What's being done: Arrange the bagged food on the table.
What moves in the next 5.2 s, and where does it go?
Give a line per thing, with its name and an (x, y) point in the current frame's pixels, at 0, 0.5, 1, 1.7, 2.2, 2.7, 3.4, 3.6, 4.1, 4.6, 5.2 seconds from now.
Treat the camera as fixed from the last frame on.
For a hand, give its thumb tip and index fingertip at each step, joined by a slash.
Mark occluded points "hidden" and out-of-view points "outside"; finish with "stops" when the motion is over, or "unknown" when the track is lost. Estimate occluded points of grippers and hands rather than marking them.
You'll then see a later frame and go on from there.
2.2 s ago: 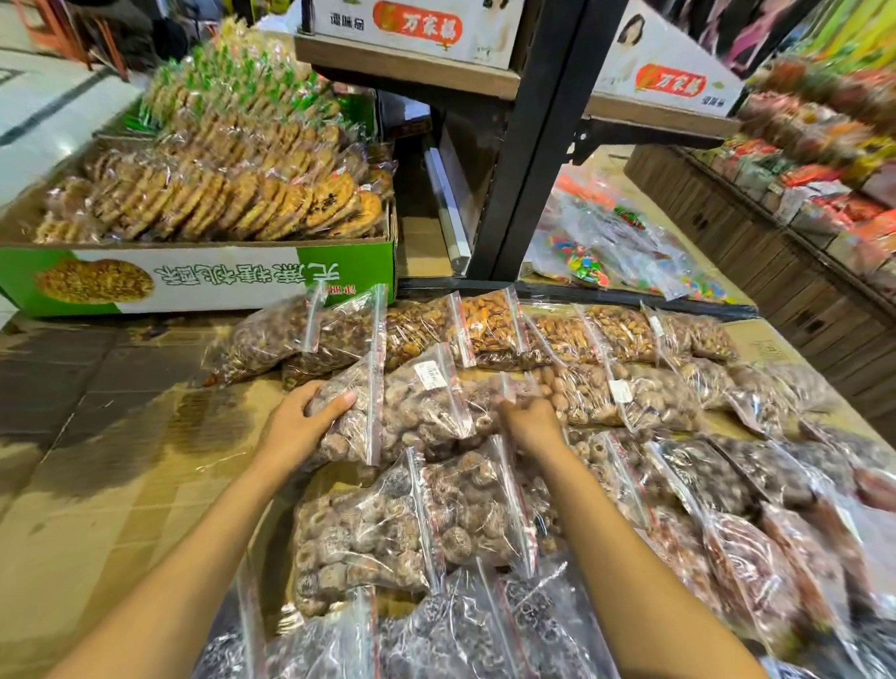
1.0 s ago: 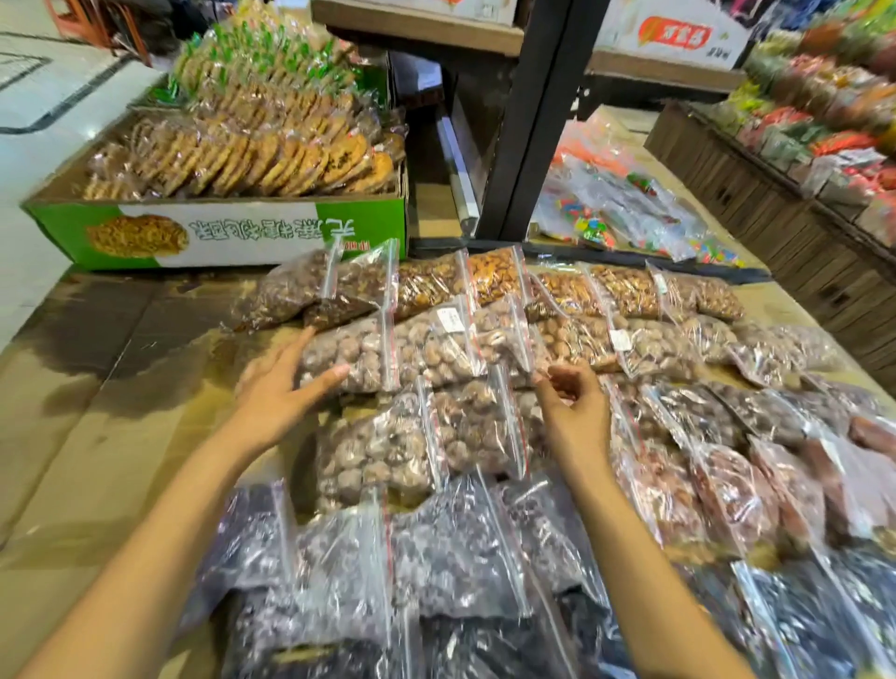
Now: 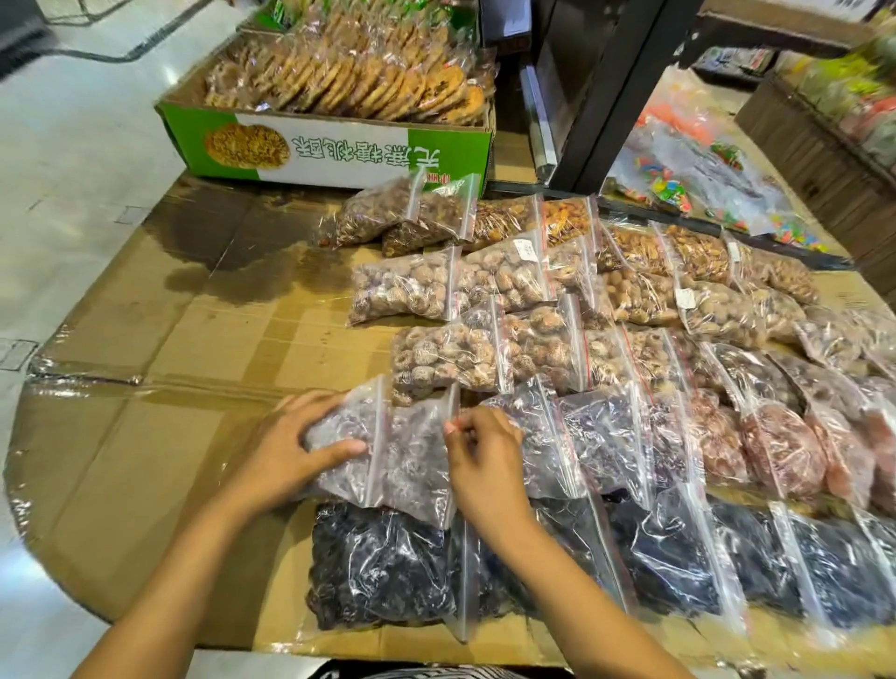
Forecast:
bag of frosted purple plums: (420, 459) (439, 460) (435, 453) stops
bag of black dried fruit: (385, 567) (385, 567) (385, 567) (397, 541) (418, 556) (388, 561) stops
bag of black dried fruit: (553, 560) (553, 560) (553, 560) (535, 558) (559, 574) (562, 565) stops
labelled bag of pink dried fruit: outside outside outside outside outside outside (875, 455) (870, 451) (874, 459) (861, 457) (847, 455)
left hand: (369, 446)/(356, 395) (332, 403)/(337, 405) (378, 552)/(333, 468) (423, 566)/(362, 523) (396, 542)/(393, 549) (567, 503)/(495, 467) (875, 513)/(831, 407) (860, 495)/(819, 411) (885, 492)/(847, 408) outside outside
right hand: (445, 426)/(446, 438) (466, 435)/(475, 451) (515, 501)/(528, 481) (610, 551)/(603, 560) (630, 563)/(624, 568) (731, 518)/(739, 487) outside/(894, 424) outside/(880, 409) outside/(875, 421) outside outside

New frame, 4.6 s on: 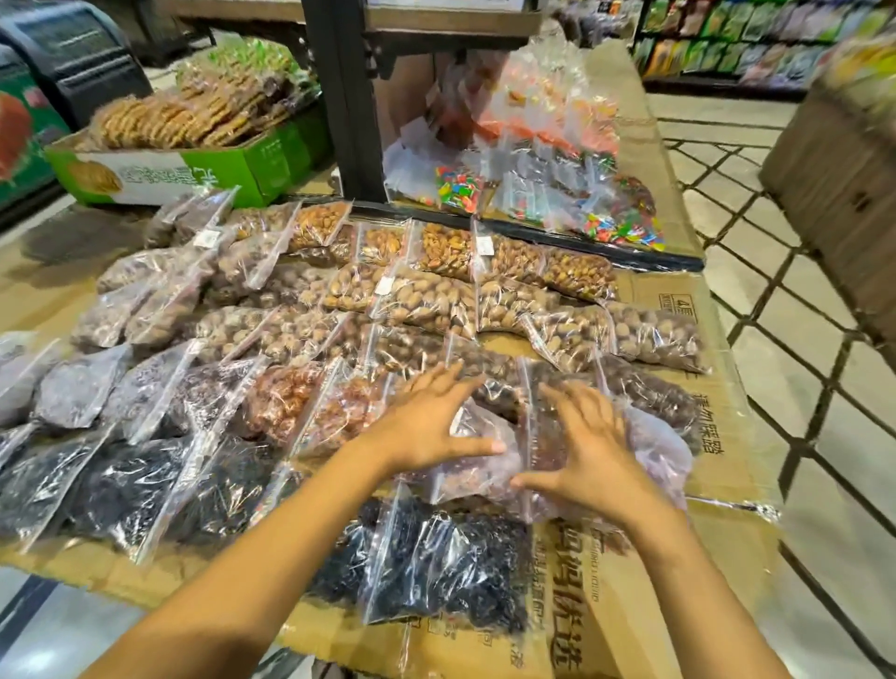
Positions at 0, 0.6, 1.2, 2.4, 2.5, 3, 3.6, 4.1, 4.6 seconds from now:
bag of black dried fruit: (343, 553) hidden hidden (352, 539) (343, 554) (342, 536) (292, 519) stops
bag of black dried fruit: (451, 567) (451, 567) (451, 567) (433, 564) (428, 562) (428, 553) (397, 555) (422, 564) (422, 564)
labelled bag of pink dried fruit: (459, 443) (460, 442) (455, 427) (469, 449) (469, 449) (469, 449) (469, 449) (450, 450) (434, 450)
bag of pink dried fruit: (479, 455) (594, 491) (564, 481) (551, 470) stops
bag of pink dried fruit: (647, 451) (642, 451) (645, 442) (635, 491) stops
left hand: (505, 448)/(489, 371) (569, 528)/(570, 437) (553, 521)/(550, 411) (380, 578)/(354, 491) (364, 623)/(352, 502) (303, 601)/(351, 486) (276, 427)/(275, 387) (340, 376)/(346, 358) (310, 374)/(309, 356)
right hand: (508, 480)/(541, 377) (635, 488)/(665, 410) (639, 487)/(662, 451) (451, 648)/(467, 536) (430, 654)/(455, 523) (416, 610)/(444, 500) (364, 632)/(406, 487) (364, 418)/(418, 370) (404, 378)/(411, 388)

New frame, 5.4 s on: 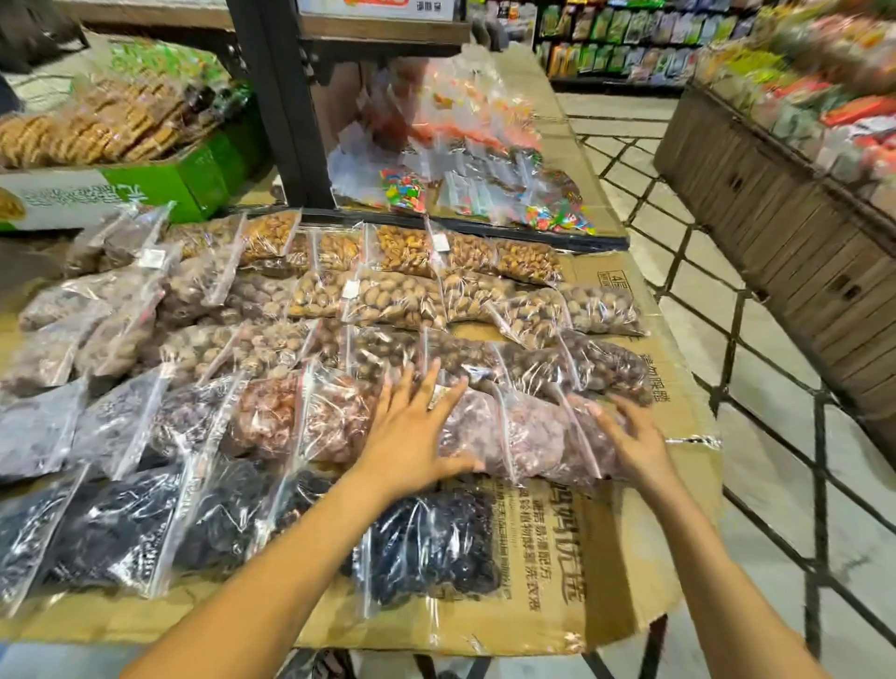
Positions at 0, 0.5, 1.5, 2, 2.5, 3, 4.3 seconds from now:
bag of round brown dried fruit: (49, 353) (49, 353) (49, 353) (53, 349) (81, 358) (89, 351) (58, 351)
bag of round brown dried fruit: (116, 340) (116, 340) (116, 340) (116, 340) (113, 344) (100, 343) (76, 330)
bag of pink dried fruit: (599, 434) (593, 420) (478, 424) hidden hidden hidden hidden
left hand: (485, 460)/(466, 372) (495, 453)/(462, 378) (116, 359)/(69, 346) (34, 323)/(17, 306) (8, 393)/(61, 329) (31, 375)/(59, 323) outside/(50, 313)
right hand: (584, 408)/(601, 396) (586, 415)/(600, 411) (218, 369)/(270, 327) (122, 349)/(178, 324) (86, 306)/(128, 323) (74, 331)/(123, 307) (37, 329)/(79, 323)

